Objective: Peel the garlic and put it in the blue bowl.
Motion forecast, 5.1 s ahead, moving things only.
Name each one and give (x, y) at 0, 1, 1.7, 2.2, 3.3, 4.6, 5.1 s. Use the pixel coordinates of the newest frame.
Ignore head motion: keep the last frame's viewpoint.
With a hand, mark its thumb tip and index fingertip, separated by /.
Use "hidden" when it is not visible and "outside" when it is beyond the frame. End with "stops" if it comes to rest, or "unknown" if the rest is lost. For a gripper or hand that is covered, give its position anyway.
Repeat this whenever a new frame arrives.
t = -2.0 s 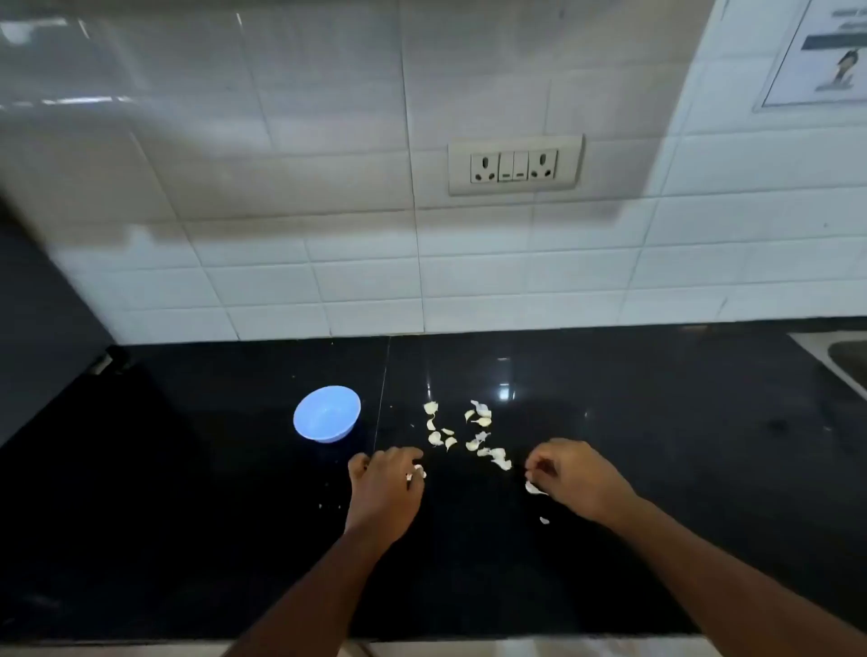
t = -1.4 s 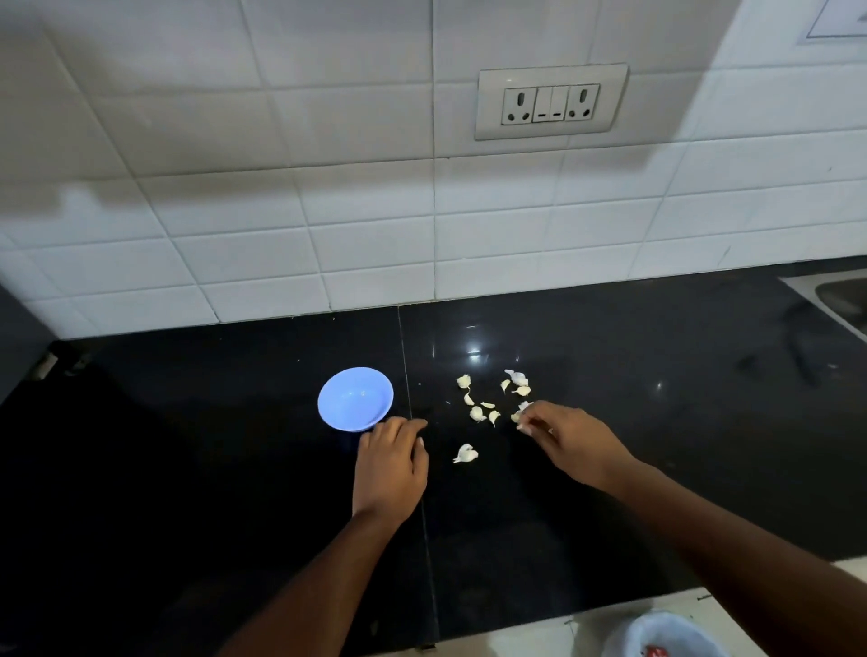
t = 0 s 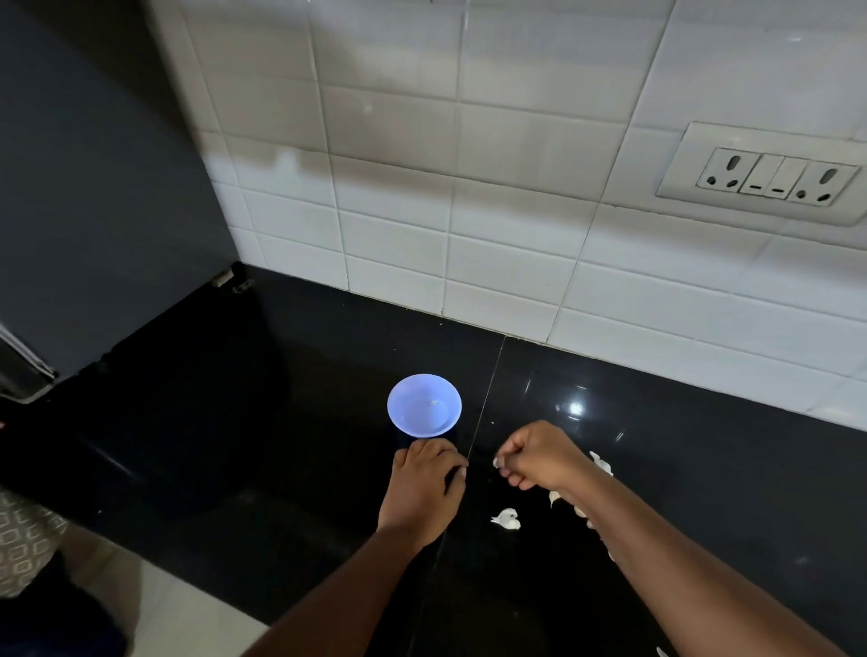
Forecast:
garlic clove: (497, 462) (512, 431) (510, 432) (517, 437) (534, 446) (540, 445) (531, 443)
left hand: (459, 470)/(463, 464) (513, 438)/(518, 443) (505, 432)/(508, 437) (511, 438)/(518, 441) (529, 443)/(531, 449) (539, 438)/(523, 458) (525, 433)/(521, 456)
right hand: (513, 461)/(503, 466) (518, 440)/(506, 432) (513, 436)/(498, 428) (518, 443)/(507, 434) (540, 449)/(533, 440) stops

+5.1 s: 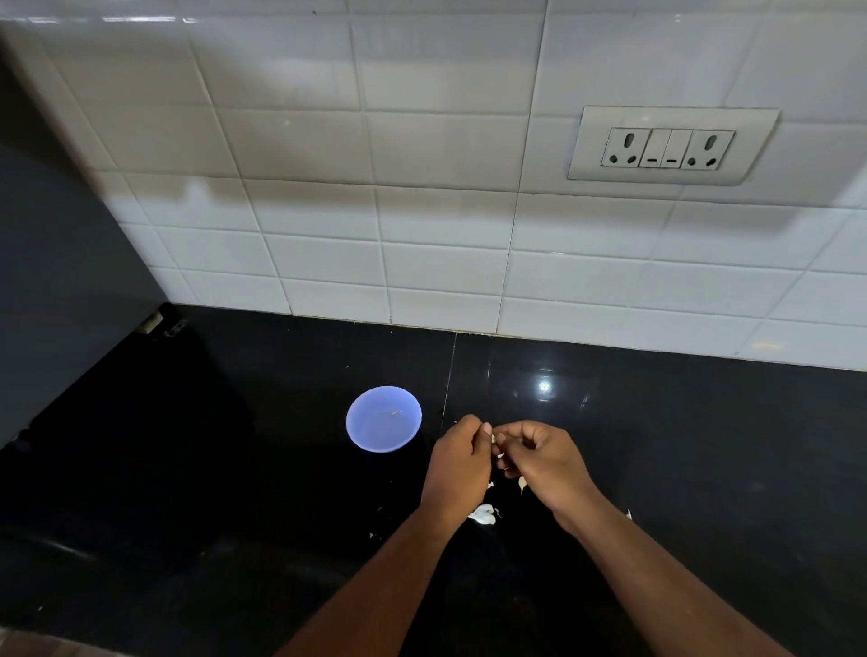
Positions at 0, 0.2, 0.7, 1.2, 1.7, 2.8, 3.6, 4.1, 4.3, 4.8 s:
garlic clove: (492, 436) (492, 437) (492, 438) (503, 433) (502, 432) (514, 429) (510, 432) (510, 427) (505, 424) (519, 419)
left hand: (484, 428)/(484, 451) (487, 424)/(496, 449) (484, 424)/(495, 447) (497, 431)/(499, 434) (497, 428)/(505, 432) (504, 444)/(496, 427) (500, 427)/(509, 429) (503, 431)/(516, 434) (502, 426)/(514, 431) (471, 434)/(485, 437)
right hand: (501, 437)/(489, 438) (497, 438)/(489, 443) (502, 438)/(493, 440) (511, 435)/(506, 432) (513, 436)/(499, 433) (521, 434)/(514, 426) (525, 433)/(514, 426) (520, 430)/(511, 421) (517, 429)/(507, 420) (529, 418)/(510, 417)

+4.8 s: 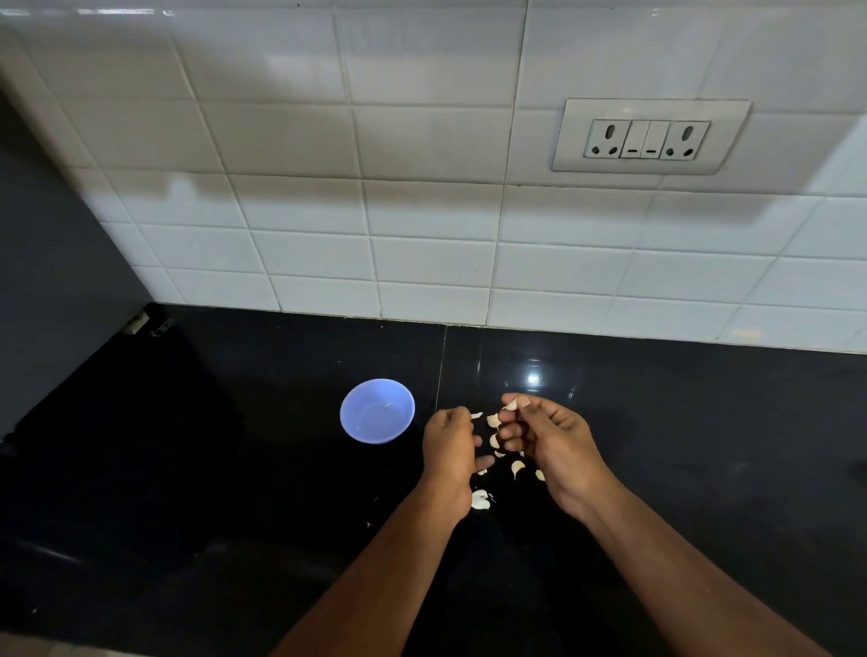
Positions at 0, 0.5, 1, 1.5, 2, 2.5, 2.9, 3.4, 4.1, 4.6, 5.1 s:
garlic clove: (511, 405) (514, 419) (510, 404) (506, 400) (492, 403) (497, 404) (506, 409) (504, 405) (494, 401) (501, 405) (513, 399)
left hand: (465, 421)/(477, 423) (506, 414)/(515, 425) (506, 405)/(508, 415) (504, 404)/(505, 413) (488, 406)/(490, 406) (488, 402)/(494, 407) (489, 411)/(485, 422) (505, 413)/(510, 408) (493, 405)/(500, 410) (497, 409)/(502, 422) (494, 404)/(498, 407)
right hand: (520, 403)/(502, 403) (524, 417)/(507, 413) (516, 412)/(513, 406) (514, 406)/(511, 412) (508, 420)/(515, 428) (506, 404)/(497, 406) (513, 408)/(503, 400) (513, 409)/(509, 401) (507, 410)/(504, 414) (509, 405)/(499, 403) (517, 396)/(506, 391)

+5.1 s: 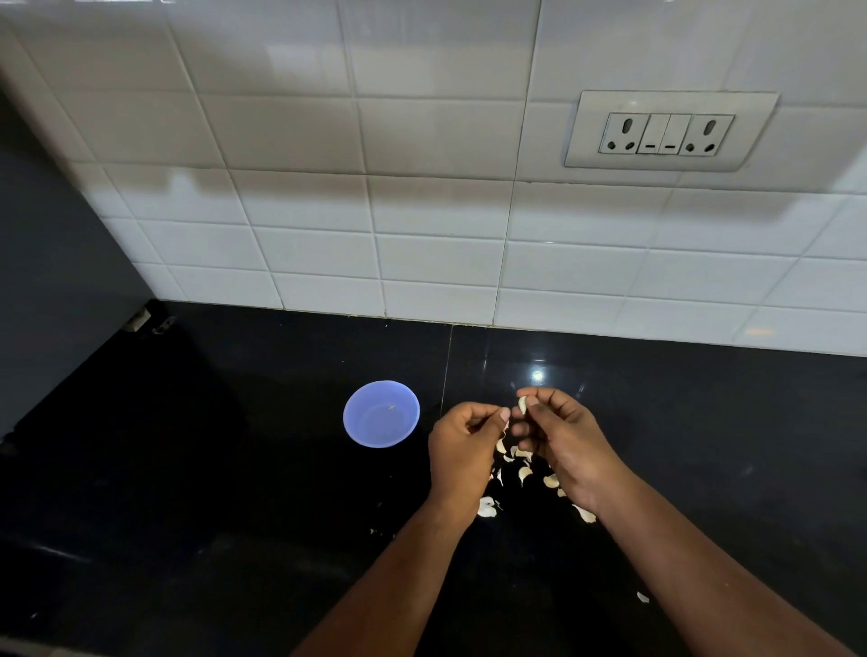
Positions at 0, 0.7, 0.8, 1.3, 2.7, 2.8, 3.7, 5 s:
garlic clove: (522, 405) (511, 412) (510, 416) (501, 419) (498, 416) (497, 417) hidden hidden
left hand: (502, 410)/(506, 414) (508, 418)/(505, 428) (507, 418)/(504, 431) (496, 424)/(495, 440) (490, 412)/(496, 420) (488, 412)/(493, 419) (476, 433)/(489, 431) (402, 404)/(409, 392)
right hand: (526, 402)/(515, 396) (519, 417)/(504, 417) (517, 422)/(501, 419) (509, 435)/(500, 425) (504, 420)/(495, 410) (500, 421)/(488, 408) (512, 431)/(506, 431) (504, 421)/(494, 413)

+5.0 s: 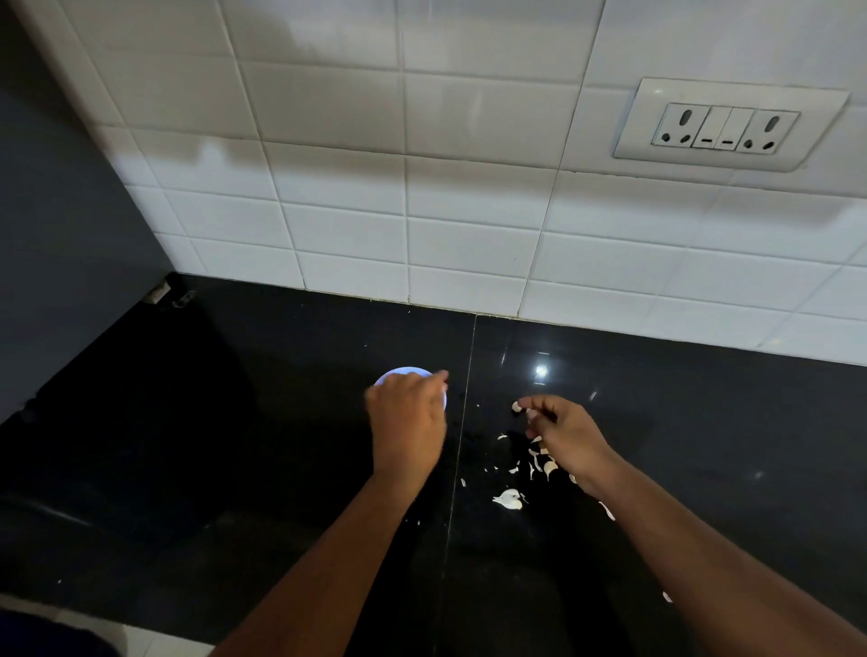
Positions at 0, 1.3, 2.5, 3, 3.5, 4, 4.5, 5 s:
garlic clove: hidden (546, 425) (508, 414) (482, 402) (472, 399) (476, 421) (482, 394) (497, 396)
left hand: (432, 392)/(439, 380) (470, 437)/(480, 439) (505, 418)/(504, 419) (459, 425)/(472, 424) (457, 432)/(471, 427) (464, 424)/(473, 424) (478, 403)/(484, 403) (492, 405)/(494, 403)
right hand: (532, 415)/(521, 406) (561, 405)/(549, 399) (513, 420)/(506, 417) (496, 411)/(490, 410) (482, 401)/(477, 400) (486, 420)/(479, 422) (486, 401)/(477, 396) (500, 403)/(488, 396)

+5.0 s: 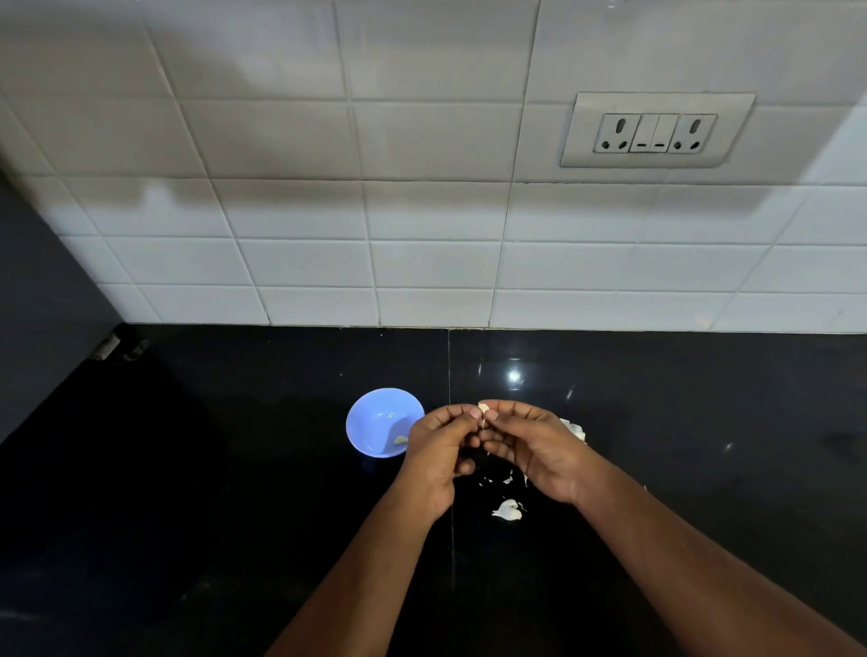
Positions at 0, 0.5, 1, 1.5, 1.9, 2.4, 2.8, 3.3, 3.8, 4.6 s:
garlic clove: (484, 408) (506, 406) (496, 419) (490, 420) (501, 424) (514, 419) (515, 431) (524, 432) (515, 436) (500, 430)
left hand: (480, 417)/(482, 416) (478, 443)/(488, 450) (492, 422)/(495, 427) (485, 428)/(491, 429) (476, 432)/(486, 436) (493, 444)/(487, 443) (510, 427)/(514, 430) (515, 429)/(522, 428) (506, 433)/(519, 442) (495, 433)/(496, 430)
right hand: (487, 415)/(475, 409) (505, 415)/(498, 406) (499, 426)/(492, 426) (495, 426)/(484, 420) (502, 426)/(494, 416) (520, 430)/(513, 417) (526, 438)/(513, 423) (528, 442)/(532, 460) (519, 437)/(520, 457) (522, 435)/(521, 444)

